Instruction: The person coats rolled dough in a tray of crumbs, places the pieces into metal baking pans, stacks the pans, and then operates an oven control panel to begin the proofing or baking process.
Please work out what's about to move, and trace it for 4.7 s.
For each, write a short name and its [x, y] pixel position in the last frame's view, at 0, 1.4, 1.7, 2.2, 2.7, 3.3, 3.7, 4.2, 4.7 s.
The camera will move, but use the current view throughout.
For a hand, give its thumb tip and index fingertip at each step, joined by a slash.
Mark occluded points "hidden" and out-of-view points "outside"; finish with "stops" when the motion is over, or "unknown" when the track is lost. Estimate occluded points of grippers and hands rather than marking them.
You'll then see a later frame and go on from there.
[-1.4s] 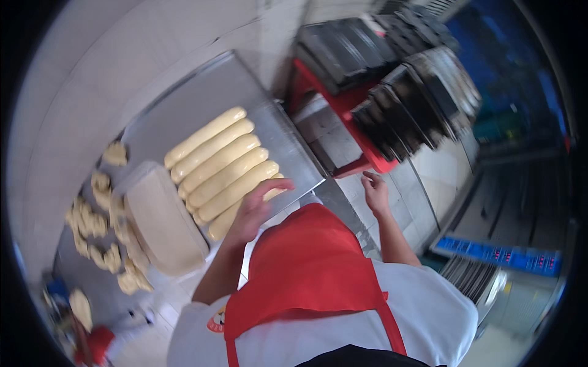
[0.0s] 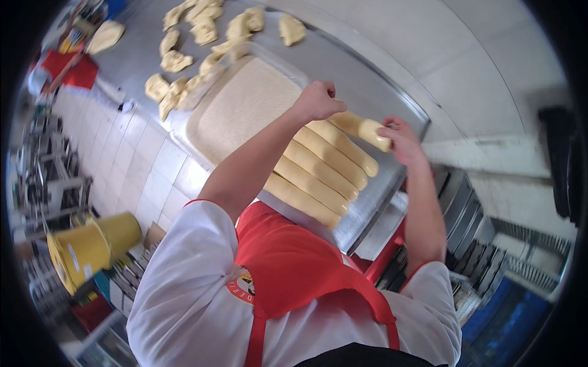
long dough log: [354, 124] [234, 110] [235, 114] [370, 127] [474, 209] [447, 208] [449, 209] [449, 209] [440, 186]
large three-compartment metal loaf pan: [454, 213] [454, 213] [454, 213] [454, 213] [454, 213] [454, 213] [452, 218] [451, 218] [448, 203]
left hand: [335, 105]/[326, 98] [219, 148]/[224, 137] [212, 141]/[221, 134] [319, 73]/[327, 88] [481, 186]/[478, 182] [460, 192]/[464, 185] [458, 188]/[457, 171] [444, 197]/[443, 195] [433, 166]/[430, 164]
right hand: [379, 131]/[382, 126] [270, 95]/[255, 98] [263, 94]/[251, 96] [406, 149]/[391, 143] [469, 227]/[468, 229] [439, 222]/[443, 229] [442, 229]/[448, 231] [413, 236]/[414, 236] [432, 256]/[425, 242]

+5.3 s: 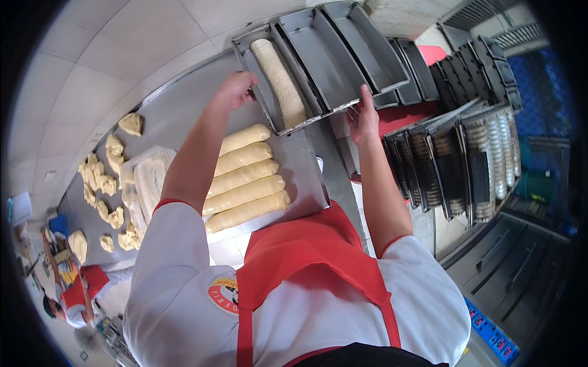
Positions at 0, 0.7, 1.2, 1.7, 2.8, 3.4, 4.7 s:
long dough log: [279, 82] [364, 92] [499, 167] [501, 174] stops
long dough log: [248, 211] [248, 211] [248, 211] [248, 211] [248, 211] [248, 211] [166, 207]
large three-compartment metal loaf pan: [322, 62] [450, 86] [527, 164] [515, 151] stops
left hand: [257, 78]/[259, 77] [315, 58]/[324, 61] [505, 165]/[491, 145] [507, 154]/[474, 134] [357, 240]/[364, 220] [211, 225]/[204, 220] [182, 241]/[174, 231]
right hand: [365, 87]/[358, 93] [496, 185]/[474, 172] [532, 218]/[522, 212] [520, 209]/[509, 194] [392, 308]/[415, 275] [301, 192]/[298, 186] [163, 172]/[161, 180]

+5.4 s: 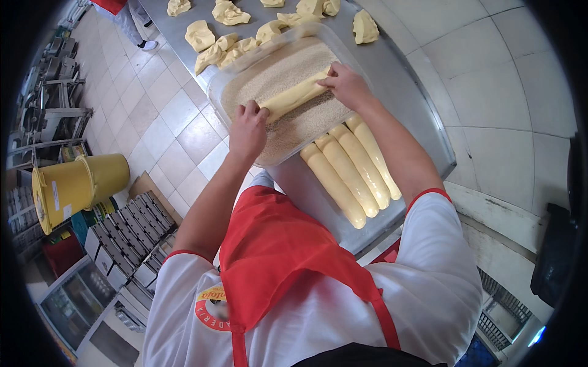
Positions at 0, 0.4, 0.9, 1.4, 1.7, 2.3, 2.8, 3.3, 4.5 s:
long dough log: [294, 96] [289, 78] [285, 81] [316, 101] [410, 231] outside [423, 354] [420, 354] hidden
left hand: [258, 122]/[267, 115] [249, 99]/[260, 90] [251, 101]/[260, 94] [262, 71]/[278, 78] [402, 138]/[397, 166] [461, 361]/[458, 356] [445, 342]/[449, 336] [444, 340]/[446, 337] [326, 157]/[319, 148]
right hand: [328, 88]/[324, 82] [321, 72]/[309, 69] [320, 89]/[310, 80] [365, 114]/[355, 111] [435, 272]/[424, 266] outside outside outside [369, 216]/[365, 212]

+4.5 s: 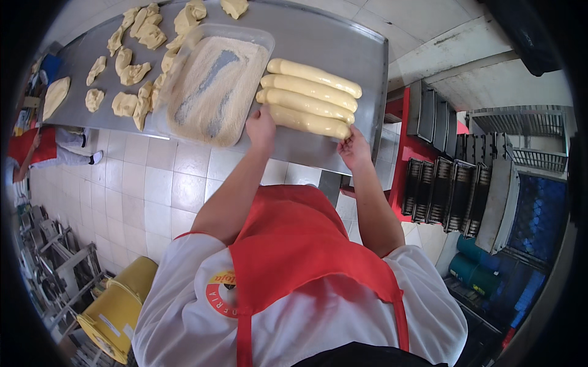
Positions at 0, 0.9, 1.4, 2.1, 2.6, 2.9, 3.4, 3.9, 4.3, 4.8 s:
long dough log: [305, 122] [229, 94] [234, 94] [183, 76] [206, 92] [211, 90] [214, 97] [206, 86] [206, 87] [347, 127]
left hand: [270, 108]/[262, 108] [216, 136]/[215, 118] [227, 131]/[228, 116] [177, 115]/[175, 104] [197, 131]/[198, 118] [205, 129]/[204, 113] [211, 132]/[211, 120] [192, 116]/[192, 111] [180, 112]/[186, 102] [286, 85]/[300, 98]
right hand: [348, 126]/[343, 126] [254, 55]/[243, 64] [251, 68]/[239, 76] [205, 52]/[195, 55] [223, 67]/[214, 72] [231, 63]/[220, 68] [235, 67]/[228, 70] [227, 62]/[215, 67] [241, 60]/[231, 60] [412, 156]/[394, 150]

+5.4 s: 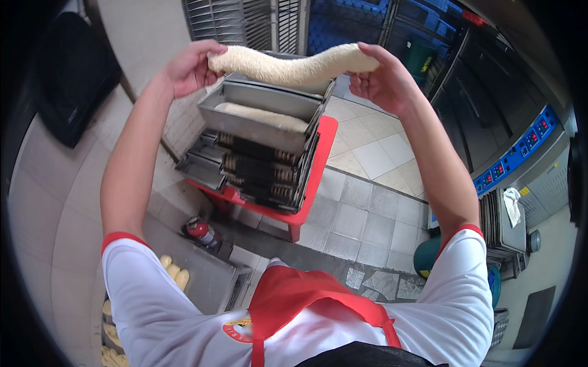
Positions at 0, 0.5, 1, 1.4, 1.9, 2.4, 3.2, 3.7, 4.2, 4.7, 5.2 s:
three-compartment metal loaf pan: [204, 158] [204, 158] [204, 158] [204, 158] [204, 158] [216, 152] [177, 185] [106, 220] [248, 56] [264, 62] [263, 60]
left hand: [222, 50]/[229, 57] [272, 53]/[267, 56] [264, 68]/[261, 63] [266, 67]/[266, 65] [162, 123]/[157, 122] [200, 173]/[205, 184] [165, 223]/[168, 223] [115, 318]/[119, 309] [192, 102]/[198, 109] [230, 91]/[218, 118] [190, 193]/[213, 161]
right hand: [359, 45]/[347, 60] [321, 63]/[327, 69] [326, 82]/[329, 80] [328, 82]/[328, 80] [390, 123]/[388, 125] [388, 269]/[388, 271] [365, 246]/[363, 247] [289, 105]/[271, 63] outside/[349, 1] [335, 30]/[331, 34] [353, 127]/[344, 126]

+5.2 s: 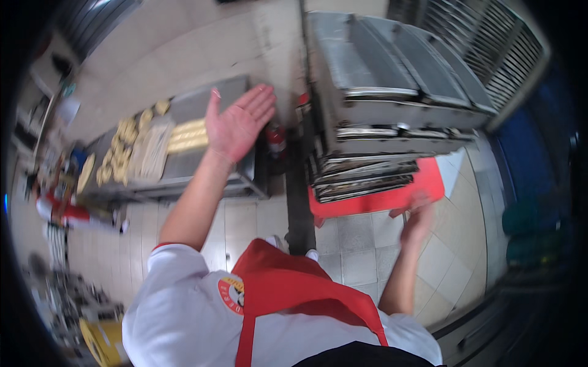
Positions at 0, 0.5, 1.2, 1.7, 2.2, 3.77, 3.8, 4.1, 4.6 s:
clear plastic tub of crumbs: [152, 151] [152, 151] [152, 151] [153, 163] [159, 164] [203, 107] stops
left hand: [214, 90]/[263, 89] [236, 187]/[250, 174] [131, 173]/[132, 168] [124, 182]/[125, 189] [139, 186]/[140, 188] [170, 108]/[173, 107] [171, 109]/[173, 108] [175, 110]/[176, 109] [171, 134]/[176, 138]
right hand: [419, 201]/[417, 192] [219, 190]/[218, 160] [108, 164]/[107, 155] [148, 128]/[149, 122] [163, 124]/[165, 123] [234, 93]/[238, 97] [234, 93]/[239, 97] [234, 97]/[241, 100] [224, 123]/[227, 128]

